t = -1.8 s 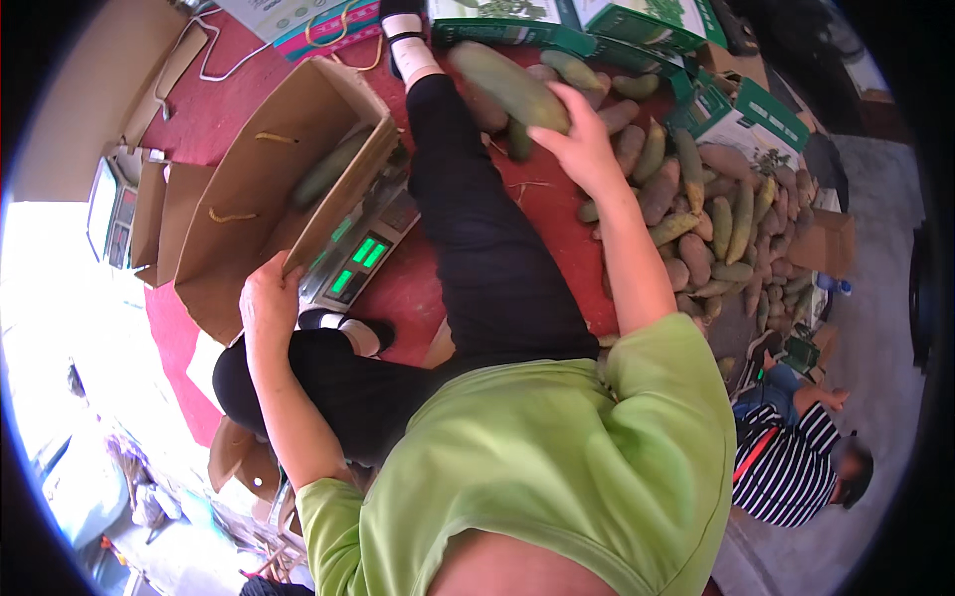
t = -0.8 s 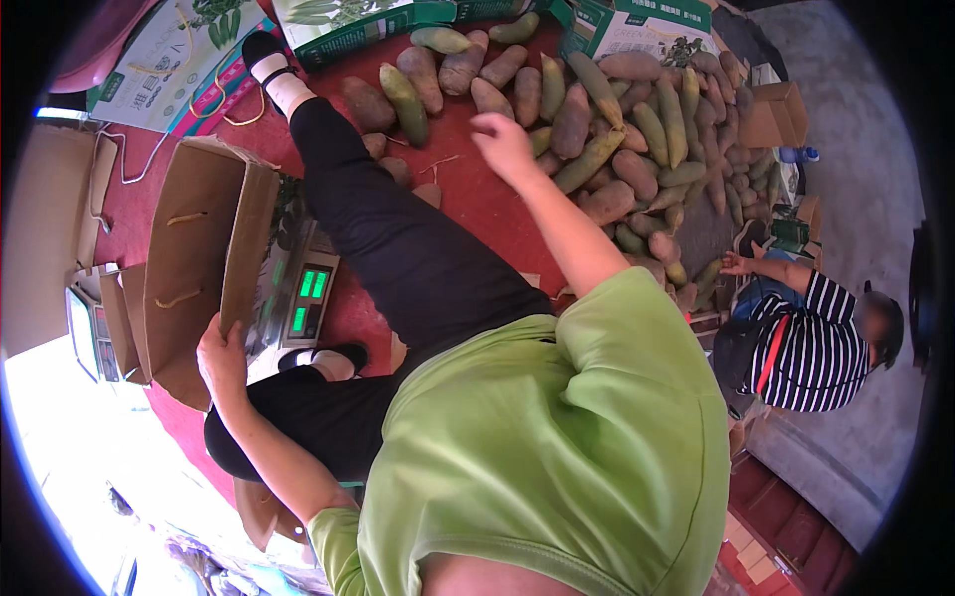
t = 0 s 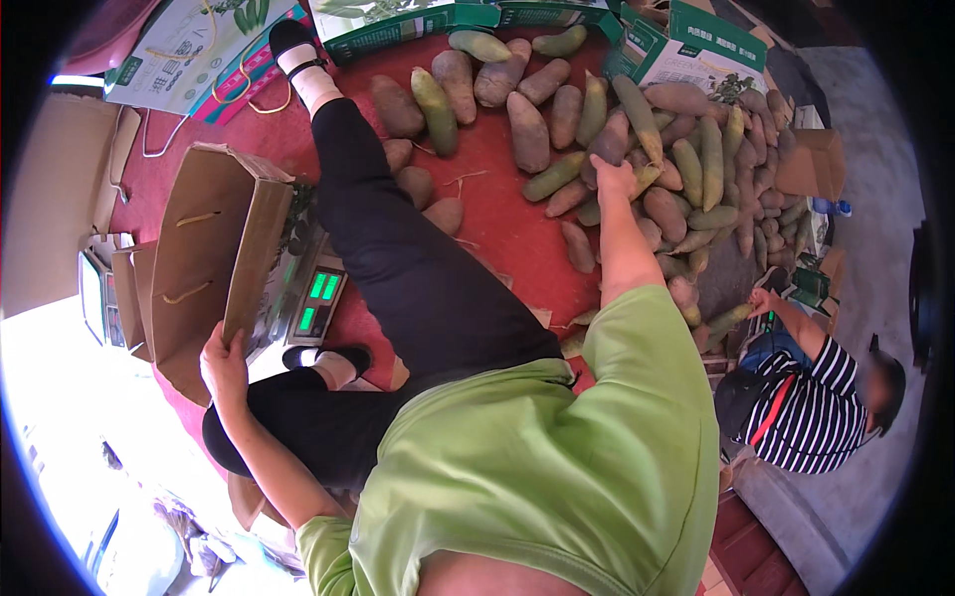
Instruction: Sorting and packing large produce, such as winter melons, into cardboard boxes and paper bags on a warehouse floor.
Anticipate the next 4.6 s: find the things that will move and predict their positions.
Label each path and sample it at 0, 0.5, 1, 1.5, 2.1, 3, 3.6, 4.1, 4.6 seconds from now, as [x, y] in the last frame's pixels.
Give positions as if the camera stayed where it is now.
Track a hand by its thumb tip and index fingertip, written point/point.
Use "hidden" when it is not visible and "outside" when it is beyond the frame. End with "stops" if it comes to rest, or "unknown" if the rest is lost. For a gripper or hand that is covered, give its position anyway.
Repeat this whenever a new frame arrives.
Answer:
open cardboard gift box with rope handles: [228, 265] [227, 263] [222, 262] [215, 267] [206, 284] [225, 260] [228, 255] [213, 258] [214, 268]
large purple radish: [607, 146] [603, 152] [575, 169] [407, 110] [203, 248] [243, 233] stops
long yellow-green radish: [640, 180] [640, 180] [640, 180] [640, 180] [640, 180] [606, 200] [609, 197] [597, 199] [562, 193]
right hand: [593, 158]/[624, 161] [581, 163]/[618, 173] [573, 166]/[575, 172] [434, 152]/[437, 102] [206, 232]/[195, 210] [625, 172]/[641, 157] [620, 176]/[645, 159] [609, 176]/[623, 154] [591, 161]/[604, 139]

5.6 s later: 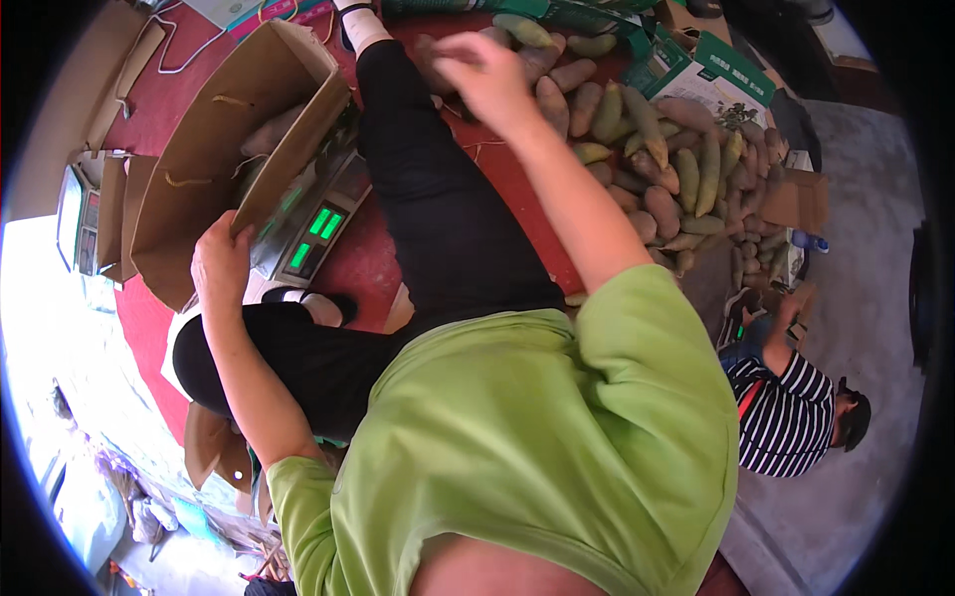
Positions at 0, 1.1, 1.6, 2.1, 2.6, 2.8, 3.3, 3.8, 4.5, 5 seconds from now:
open cardboard gift box with rope handles: [246, 156] [240, 173] [242, 176] [240, 167] [230, 175] [238, 175] [238, 176] [244, 162] [249, 153] [248, 148]
small reddish-brown radish: hidden [570, 231] [547, 229] [514, 69] [228, 183] stops
right hand: [438, 64]/[438, 48] [563, 235]/[583, 209] [536, 241]/[553, 222] [487, 81]/[504, 46] [254, 92]/[261, 64] [437, 47]/[433, 32] [552, 198]/[553, 194] [526, 213]/[529, 206] [556, 181]/[558, 187] [573, 176]/[567, 181]

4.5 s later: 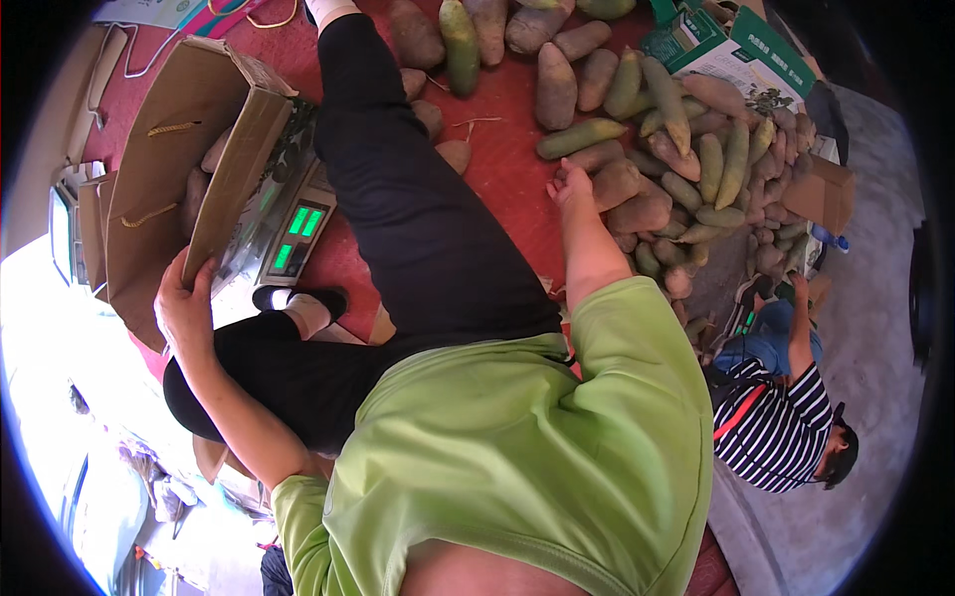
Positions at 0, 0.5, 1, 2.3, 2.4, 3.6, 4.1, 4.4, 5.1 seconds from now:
open cardboard gift box with rope handles: [201, 182] [201, 177] [200, 187] [200, 189] [198, 192] [219, 163] [212, 173] [220, 166] [146, 327]
long reddish-brown radish: [597, 155] [599, 156] [599, 161] [194, 209] stops
left hand: [206, 262]/[193, 248] [209, 261]/[194, 245] [216, 267]/[207, 259] [194, 276]/[181, 261] [187, 276]/[175, 262] [121, 338]/[109, 334] [150, 294]/[161, 309] [159, 295]/[166, 308] [145, 422]/[152, 417]
right hand: [560, 158]/[562, 162] [580, 149]/[574, 154] [603, 161]/[591, 167] [296, 26]/[296, 13] [320, 34]/[319, 25] [276, 55]/[282, 42] [269, 64]/[285, 53] [258, 44]/[303, 18] [115, 266]/[129, 240]

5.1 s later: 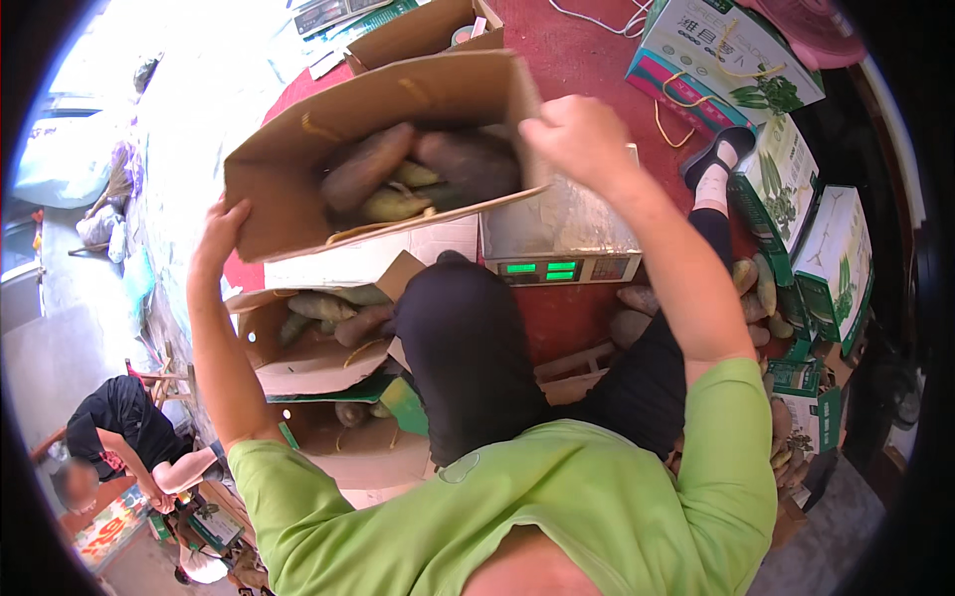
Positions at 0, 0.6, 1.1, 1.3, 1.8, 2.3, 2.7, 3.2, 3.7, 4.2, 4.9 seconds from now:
open cardboard gift box with rope handles: [385, 156] [316, 249] [333, 229] [328, 226] [322, 216] stops
green and white printed gift box: [836, 265] [836, 265] [836, 265] [836, 265] [836, 265] [836, 265] [837, 274] [832, 246] [836, 245] [837, 270] [850, 325]
left hand: [249, 201]/[253, 205] [223, 282]/[221, 283] [254, 270]/[240, 275] [254, 250]/[243, 249] [600, 262]/[604, 235] [563, 269]/[563, 247] [572, 269]/[573, 249] [565, 265]/[566, 245] [561, 269]/[560, 249] [570, 268]/[571, 244] [580, 258]/[585, 230]
right hand: [529, 124]/[552, 132] [386, 222]/[408, 230] [513, 234]/[516, 234] [558, 226]/[557, 227] [748, 259]/[743, 257] [789, 302]/[794, 310] [811, 272]/[828, 284] [800, 276]/[807, 278] [818, 266]/[816, 268] [851, 309]/[847, 313] [888, 399]/[886, 393]

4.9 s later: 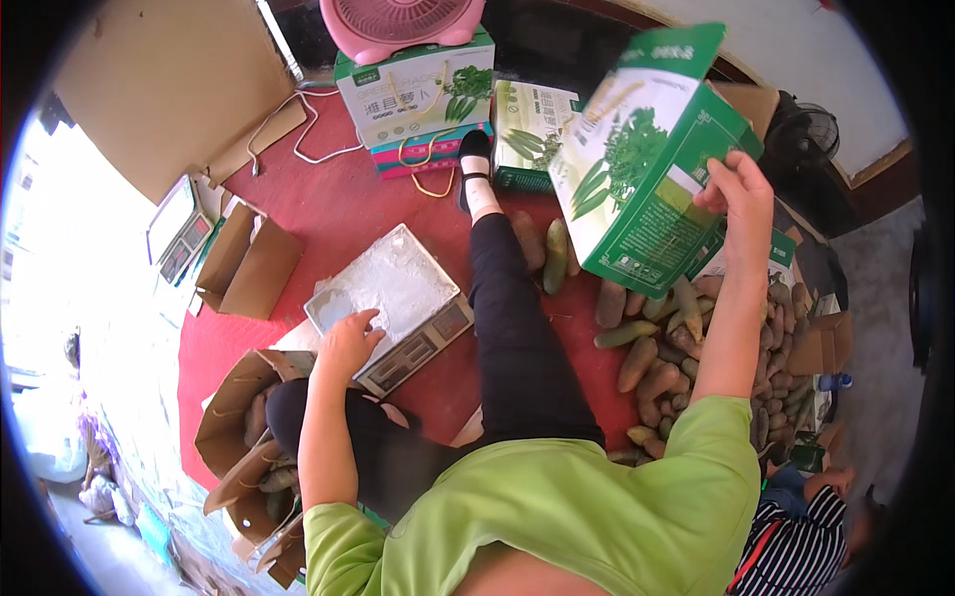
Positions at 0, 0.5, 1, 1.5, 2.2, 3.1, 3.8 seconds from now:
green and white printed gift box: [649, 167] [376, 174] [343, 264] [349, 264] [361, 270] [364, 252] [346, 274]
green radish with pale tip: [555, 255] [555, 255] [555, 255] [555, 255] [555, 255] [551, 263] [599, 212]
left hand: [380, 334]/[375, 314] [309, 295]/[302, 281] [282, 292]/[263, 272] [319, 325]/[310, 316] [337, 333]/[330, 330] [329, 334]/[326, 330] [339, 331]/[332, 331]
right hand: [714, 160]/[712, 160] [482, 195]/[482, 188] [470, 274]/[470, 257] [452, 268]/[453, 244] [553, 249]/[557, 237] [547, 258]/[562, 237] [614, 212]/[638, 193]

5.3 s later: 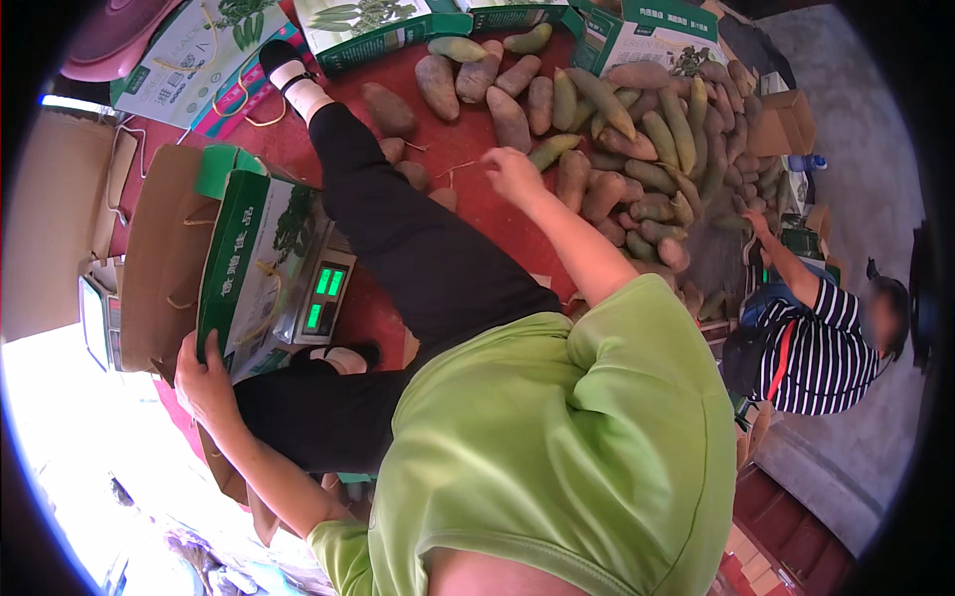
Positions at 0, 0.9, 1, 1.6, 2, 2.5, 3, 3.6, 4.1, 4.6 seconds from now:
green and white printed gift box: [221, 261] [217, 263] [217, 263] [211, 281] [205, 273] [220, 240] [219, 267] stops
thick brown radish: [603, 195] [600, 214] [597, 213] [499, 110] [144, 229] hidden hidden hidden hidden hidden
left hand: [208, 336]/[201, 335] [207, 366]/[199, 371] [207, 365]/[200, 371] [212, 366]/[206, 372] [208, 360]/[204, 371] [208, 362]/[200, 370] [203, 359]/[192, 367] [198, 359]/[188, 367] stops
right hand: [489, 172]/[485, 161] [598, 210]/[608, 185] [597, 212]/[609, 187] [516, 113]/[530, 75] [171, 214]/[142, 141] [179, 325]/[169, 319] [532, 147]/[526, 130] [601, 311]/[591, 293] [618, 285]/[618, 273] [646, 271]/[672, 273]

